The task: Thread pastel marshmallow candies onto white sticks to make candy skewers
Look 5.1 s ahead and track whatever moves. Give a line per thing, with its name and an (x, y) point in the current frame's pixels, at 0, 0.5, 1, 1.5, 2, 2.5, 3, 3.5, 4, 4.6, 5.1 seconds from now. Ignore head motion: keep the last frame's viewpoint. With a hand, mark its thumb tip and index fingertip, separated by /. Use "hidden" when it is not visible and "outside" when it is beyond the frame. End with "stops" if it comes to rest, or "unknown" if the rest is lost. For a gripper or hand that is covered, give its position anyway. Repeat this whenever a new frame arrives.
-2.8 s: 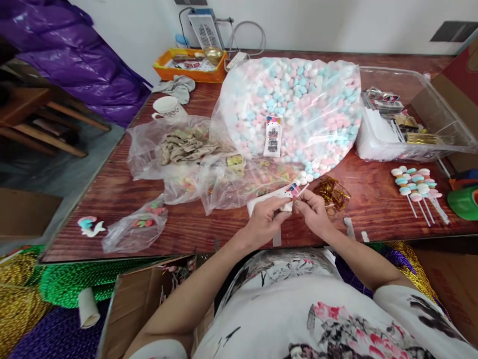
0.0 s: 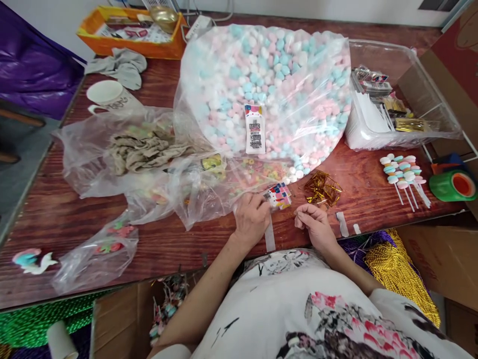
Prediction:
marshmallow skewer on a white stick: (392, 177) (392, 177) (392, 177) (392, 177) (392, 177) (374, 199) (329, 219) (305, 231) (298, 232) (295, 223) (297, 229)
clear candy wrapper with colorful print: (269, 200) (268, 202) (268, 202) (284, 218) (291, 211) (288, 216) (284, 232) (284, 238) (280, 243) (275, 230) (279, 241)
left hand: (268, 206)/(269, 210) (265, 208)/(267, 211) (264, 208)/(263, 214) (278, 222)/(278, 222) (286, 219)/(281, 219) (285, 221)/(282, 223) (284, 233)/(286, 233) (281, 235)/(283, 235) (298, 252)/(299, 240) (297, 237)/(287, 227) (304, 254)/(297, 239)
right hand: (298, 213)/(298, 215) (297, 214)/(296, 217) (280, 212)/(280, 207) (297, 216)/(299, 219) (397, 187)/(388, 185) (401, 192)/(410, 191) (355, 209)/(363, 209) (325, 225)/(330, 226) (318, 224)/(325, 223) (310, 212)/(318, 213) (306, 216)/(312, 213)

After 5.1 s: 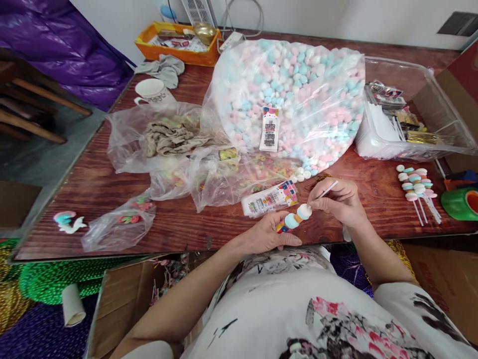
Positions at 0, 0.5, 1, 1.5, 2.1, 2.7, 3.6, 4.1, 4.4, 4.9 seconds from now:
marshmallow skewer on a white stick: (299, 216) (302, 208) (288, 219) (287, 219) (287, 221) (291, 219) (283, 214) (282, 208) (279, 215) (278, 211)
left hand: (304, 244)/(298, 231) (299, 235)/(298, 210) (295, 231)/(290, 196) (296, 242)/(296, 221) (300, 246)/(298, 228) (306, 243)/(302, 205) (291, 245)/(284, 234) (287, 227)/(284, 220) (294, 237)/(288, 228) (289, 230)/(287, 215)
right hand: (309, 205)/(315, 204) (313, 196)/(321, 198) (293, 208)/(304, 213) (301, 214)/(302, 216) (294, 209)/(296, 210) (294, 208)/(303, 208) (294, 201)/(301, 201) (292, 198)/(302, 200) (288, 207)/(296, 207) (288, 198)/(298, 202)

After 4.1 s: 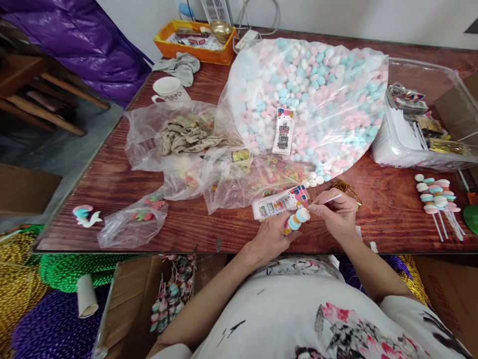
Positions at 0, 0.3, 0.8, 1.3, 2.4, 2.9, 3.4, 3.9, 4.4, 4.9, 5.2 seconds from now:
marshmallow skewer on a white stick: (300, 217) (296, 225) (295, 220) (293, 234) (294, 228) (288, 237) (286, 232) (287, 243) (279, 234) (239, 216) (257, 214)
clear candy wrapper with colorful print: (288, 228) (286, 233) (286, 228) (284, 240) (281, 234) (280, 237) (277, 233) (279, 245) (270, 236) (258, 225) (251, 218)
left hand: (299, 235)/(296, 226) (307, 246)/(300, 235) (301, 238)/(299, 222) (306, 260)/(305, 232) (300, 243)/(292, 232) (300, 246)/(289, 242) (275, 232)/(277, 232) (303, 261)/(298, 249) (276, 274)/(288, 222) unknown
right hand: (309, 207)/(319, 209) (305, 216)/(312, 216) (305, 207)/(315, 211) (300, 223)/(309, 223) (304, 214)/(314, 219) (301, 235)/(306, 240) (301, 228)/(305, 234) (297, 235)/(302, 240) (297, 228)/(294, 233) (255, 198)/(252, 199) (257, 204)/(262, 211)

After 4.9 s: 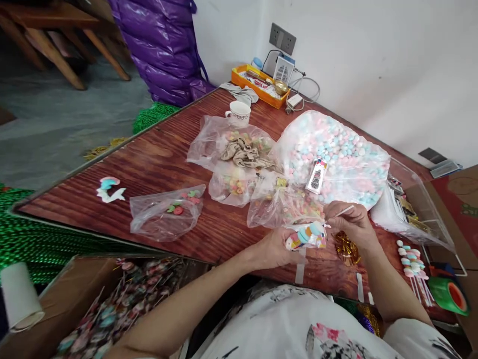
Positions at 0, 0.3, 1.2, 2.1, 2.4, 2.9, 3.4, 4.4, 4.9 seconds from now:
marshmallow skewer on a white stick: (310, 233) (309, 236) (337, 249) (317, 249) (322, 239) (320, 247) (321, 248) (324, 230) (330, 238)
clear candy wrapper with colorful print: (307, 246) (302, 238) (323, 248) (311, 249) (311, 242) (311, 248) (315, 250) (326, 230) (330, 239)
right hand: (328, 223)/(329, 223) (322, 228)/(325, 234) (358, 251)/(359, 255) (327, 246)/(326, 252) (338, 236)/(338, 244) (334, 244)/(333, 250) (338, 244)/(333, 244) (334, 231)/(333, 217) (334, 232)/(332, 235)

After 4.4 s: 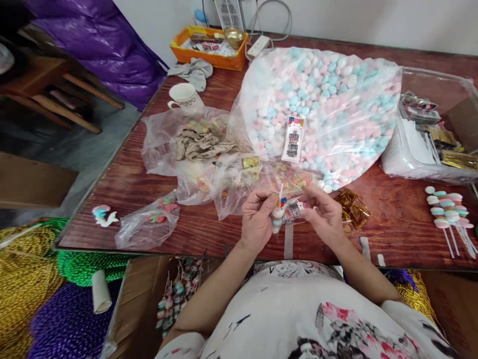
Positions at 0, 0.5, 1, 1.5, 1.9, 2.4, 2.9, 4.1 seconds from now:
marshmallow skewer on a white stick: (278, 214) (297, 218) (297, 221) (288, 239) (294, 233) (289, 242) (290, 250) (300, 225)
clear candy wrapper with colorful print: (281, 214) (298, 219) (299, 217) (288, 239) (295, 231) (288, 243) (289, 250) (301, 224)
left hand: (281, 198)/(275, 203) (289, 214)/(293, 203) (300, 218)/(307, 217) (300, 219)/(299, 223) (309, 230)/(302, 239) (305, 226)/(300, 235) (310, 231)/(304, 236) (303, 227)/(304, 228)
right hand: (295, 211)/(294, 195) (300, 210)/(298, 215) (302, 217)/(296, 217) (307, 216)/(298, 210) (309, 221)/(307, 225) (312, 222)/(301, 220) (315, 234)/(306, 239) (352, 219)/(347, 214)

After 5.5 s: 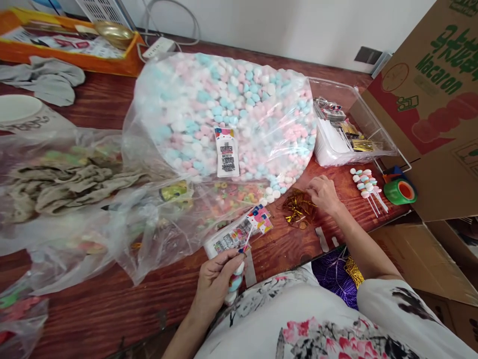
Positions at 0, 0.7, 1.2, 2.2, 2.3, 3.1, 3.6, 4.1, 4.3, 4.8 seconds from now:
marshmallow skewer on a white stick: (236, 276) (236, 283) (243, 282) (266, 261) (263, 262) (236, 273) (243, 278) (247, 269) (252, 258) (240, 310)
clear candy wrapper with colorful print: (235, 278) (236, 285) (242, 284) (267, 262) (262, 265) (237, 275) (243, 281) (247, 269) (251, 261) (237, 313)
gold twist tie: hidden hidden (306, 190) (290, 222) (283, 228) (269, 222) (261, 235) (253, 247) (252, 247) (264, 282)
left hand: (243, 256)/(243, 261) (242, 261)/(241, 263) (249, 259)/(247, 261) (276, 237)/(276, 239) (272, 240)/(273, 242) (245, 248)/(247, 251) (248, 253)/(250, 256) (253, 253)/(255, 261) (258, 255)/(262, 264) (266, 295)/(264, 298)
right hand: (310, 190)/(308, 193) (309, 194)/(306, 196) (312, 191)/(308, 193) (293, 224)/(292, 224) (291, 226)/(287, 223) (274, 230)/(271, 231) (255, 248)/(238, 252) (257, 254)/(261, 253) (261, 255)/(263, 253) (279, 291)/(274, 300)

